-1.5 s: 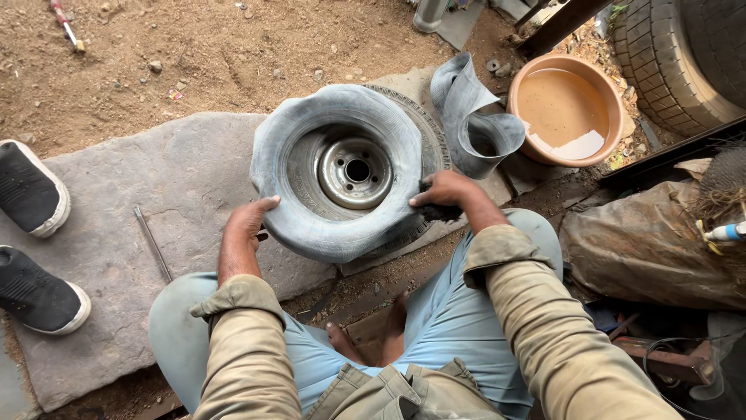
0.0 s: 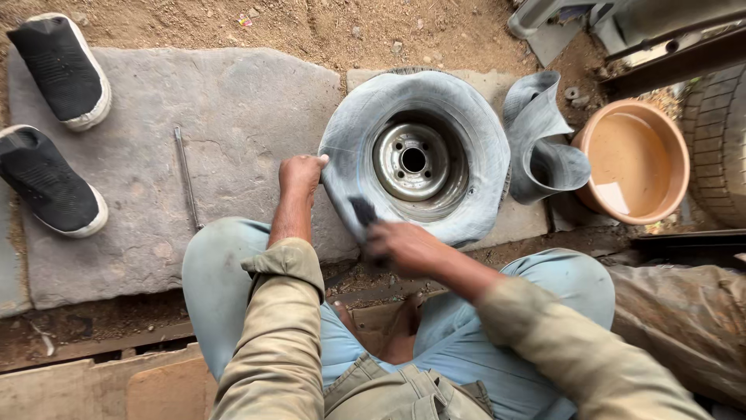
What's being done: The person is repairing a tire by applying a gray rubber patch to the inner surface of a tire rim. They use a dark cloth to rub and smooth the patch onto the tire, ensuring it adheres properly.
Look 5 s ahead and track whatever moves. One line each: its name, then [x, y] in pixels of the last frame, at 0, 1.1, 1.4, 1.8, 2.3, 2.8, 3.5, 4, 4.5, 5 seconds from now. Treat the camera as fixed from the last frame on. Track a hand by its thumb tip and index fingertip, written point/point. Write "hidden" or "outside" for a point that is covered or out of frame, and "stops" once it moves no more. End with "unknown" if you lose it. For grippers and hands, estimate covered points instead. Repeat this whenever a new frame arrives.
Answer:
gray rubber inner tube: [415, 91] [420, 90] [423, 86] [419, 86] [441, 96] [417, 88] [441, 102] stops
dark cloth: [366, 217] [434, 151] [311, 156] [489, 60] [359, 107] [427, 100] [432, 245] [469, 214] [443, 234] [378, 222]
left hand: [327, 156]/[321, 163] [372, 190]/[356, 162] [371, 208]/[356, 180] [380, 217]/[358, 180] [382, 229]/[359, 182] [375, 226]/[353, 183] [382, 230]/[356, 180] [385, 225]/[357, 178] [344, 179]/[334, 175] [347, 183]/[323, 169]
right hand: [388, 259]/[372, 260] [451, 167]/[430, 138] [339, 176]/[305, 162] [482, 80]/[484, 58] [363, 115]/[349, 111] [433, 123]/[426, 107] [450, 257]/[437, 231] [472, 234]/[477, 216] [456, 236]/[451, 225] [372, 247]/[359, 238]

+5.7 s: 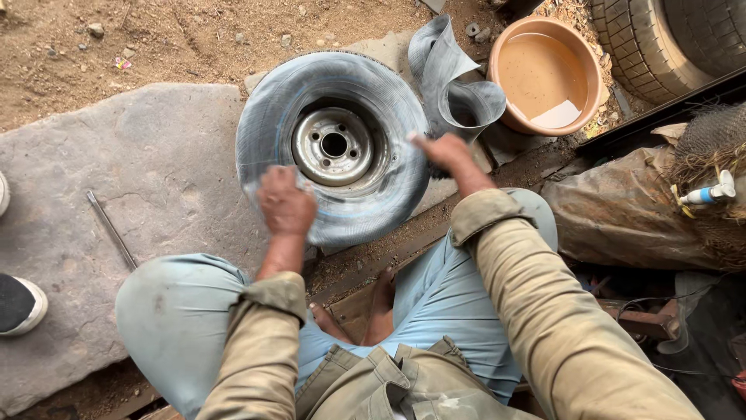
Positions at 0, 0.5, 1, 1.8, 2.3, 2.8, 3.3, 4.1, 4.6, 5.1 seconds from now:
gray rubber inner tube: [332, 75] [315, 62] [303, 51] [291, 90] [282, 96] [285, 102] [307, 80] [309, 82] stops
dark cloth: [436, 167] [413, 183] [407, 180] [396, 176] [370, 188] [356, 199] [359, 196] [363, 190] [364, 187] [367, 185]
left hand: [306, 190]/[293, 174] [377, 192]/[349, 172] [374, 199]/[343, 162] [336, 199]/[335, 174] [328, 213]/[336, 216] [290, 202]/[299, 201] [317, 208]/[314, 177] [325, 207]/[325, 200] [321, 198]/[324, 199] [337, 210]/[327, 188]
right hand: [416, 139]/[440, 151] [389, 154]/[387, 152] [396, 141]/[378, 140] [399, 137]/[392, 139] [382, 200]/[368, 172] [370, 204]/[362, 186] [370, 203]/[365, 188] [365, 206]/[368, 187] [365, 202]/[367, 182] [369, 201]/[370, 180]

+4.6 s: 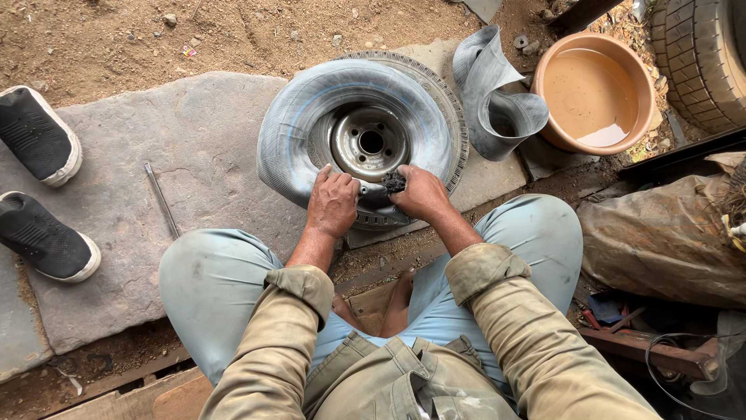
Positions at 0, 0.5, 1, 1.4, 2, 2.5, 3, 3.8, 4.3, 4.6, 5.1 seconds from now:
dark cloth: [394, 183] [397, 182] [401, 178] [429, 163] [453, 148] [386, 187] [404, 184] [449, 157] [448, 156] [443, 159] [432, 164]
left hand: [351, 190]/[354, 192] [365, 204]/[358, 181] [363, 218]/[356, 184] [366, 211]/[357, 197] [300, 173]/[266, 156] [287, 170]/[247, 176] [285, 166]/[263, 174] [279, 161]/[272, 152] [280, 162]/[267, 150] [275, 158]/[254, 154] [276, 158]/[270, 155]
right hand: [393, 198]/[397, 179] [397, 197]/[400, 178] [396, 191]/[401, 171] [414, 146]/[430, 151] [443, 147]/[463, 129] [398, 183]/[389, 166] [410, 192]/[412, 174] [450, 151]/[454, 137] [450, 154]/[453, 140] [444, 155]/[447, 140] [432, 159]/[433, 145]

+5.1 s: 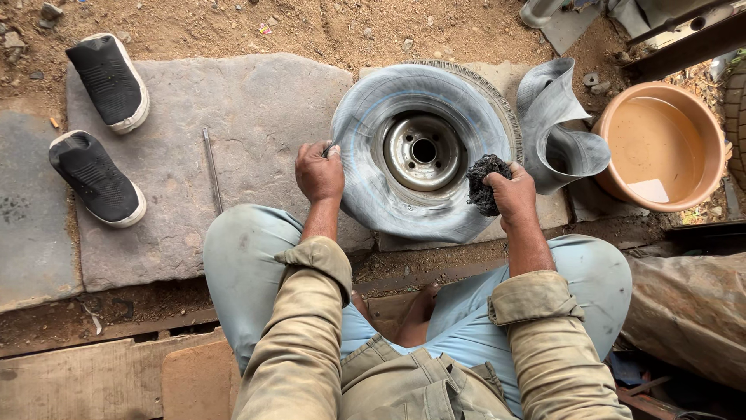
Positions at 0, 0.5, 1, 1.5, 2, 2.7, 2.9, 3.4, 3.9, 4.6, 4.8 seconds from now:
gray rubber inner tube: [417, 86] [417, 88] [421, 88] [460, 72] [458, 71] [454, 81] [455, 84] [453, 98] [454, 107] stops
dark cloth: [486, 183] [484, 184] [476, 192] [428, 172] [423, 168] [415, 177] [418, 177] [414, 178] [411, 182] stops
left hand: [336, 149]/[331, 145] [334, 145]/[334, 145] [341, 143]/[342, 144] [391, 156]/[390, 152] [399, 158]/[397, 152] [395, 158]/[394, 158] [397, 160]/[397, 159] [389, 167]/[392, 166] [382, 167]/[388, 164] [380, 167]/[382, 161] [381, 165]/[381, 158]
right hand: [487, 178]/[491, 165] [486, 180]/[490, 166] [481, 173]/[481, 167] [420, 154]/[412, 132] [408, 159]/[396, 142] [401, 160]/[393, 155] [404, 156]/[395, 158] [400, 154]/[390, 162] [396, 154]/[388, 159] stops

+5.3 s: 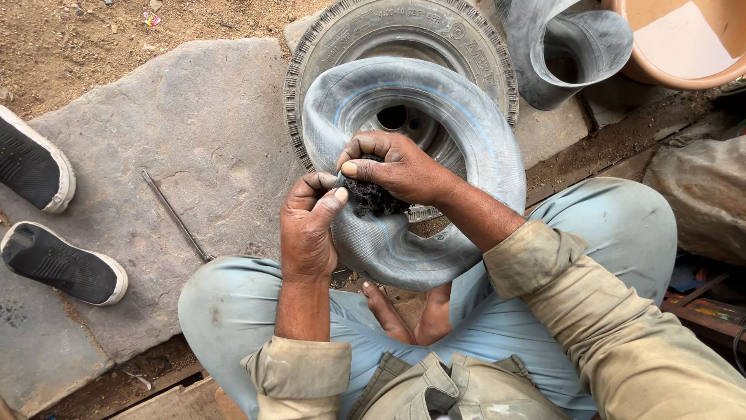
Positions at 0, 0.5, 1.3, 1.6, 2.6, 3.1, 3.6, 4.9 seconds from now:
gray rubber inner tube: [404, 78] [409, 76] [412, 82] [392, 71] [390, 55] [397, 39] outside [376, 14]
dark cloth: [373, 195] [374, 196] [375, 197] [364, 200] [499, 150] [499, 146] [561, 79] [297, 115]
left hand: [339, 193]/[333, 180] [339, 195]/[334, 180] [314, 176]/[319, 182] [321, 157]/[336, 194] [313, 170]/[303, 169] [305, 169]/[305, 149] [264, 126]/[254, 116] [280, 140]/[294, 144]
right hand: [348, 169]/[344, 171] [346, 168]/[344, 170] [348, 173]/[347, 170] [339, 185]/[338, 177] [479, 122]/[510, 119] [484, 116]/[495, 122] [578, 28]/[580, 17] [299, 136]/[296, 95]

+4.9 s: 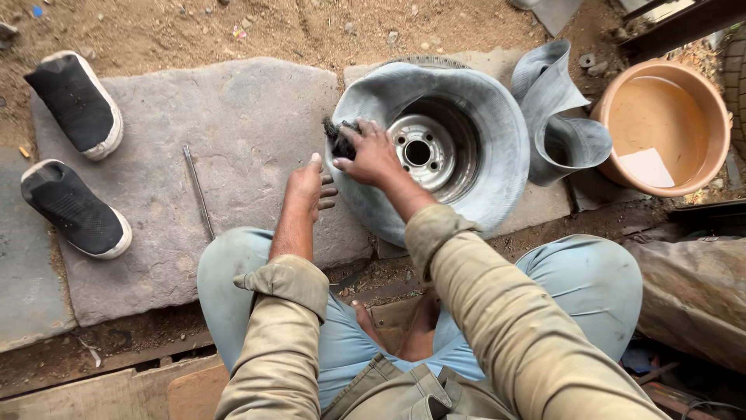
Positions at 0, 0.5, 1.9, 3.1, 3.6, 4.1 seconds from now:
gray rubber inner tube: [429, 82] [423, 84] [446, 85] [441, 86] [432, 92] [444, 90]
dark cloth: [340, 139] [401, 223] [426, 225] [329, 134] [471, 79] [378, 123]
left hand: [317, 156]/[322, 166] [336, 167]/[338, 173] [353, 179]/[328, 145] [381, 229]/[353, 173] stops
right hand: [337, 155]/[344, 124] [422, 247]/[411, 246] [441, 232]/[422, 220] [346, 149]/[327, 137] [479, 86]/[482, 84] [389, 131]/[378, 126]

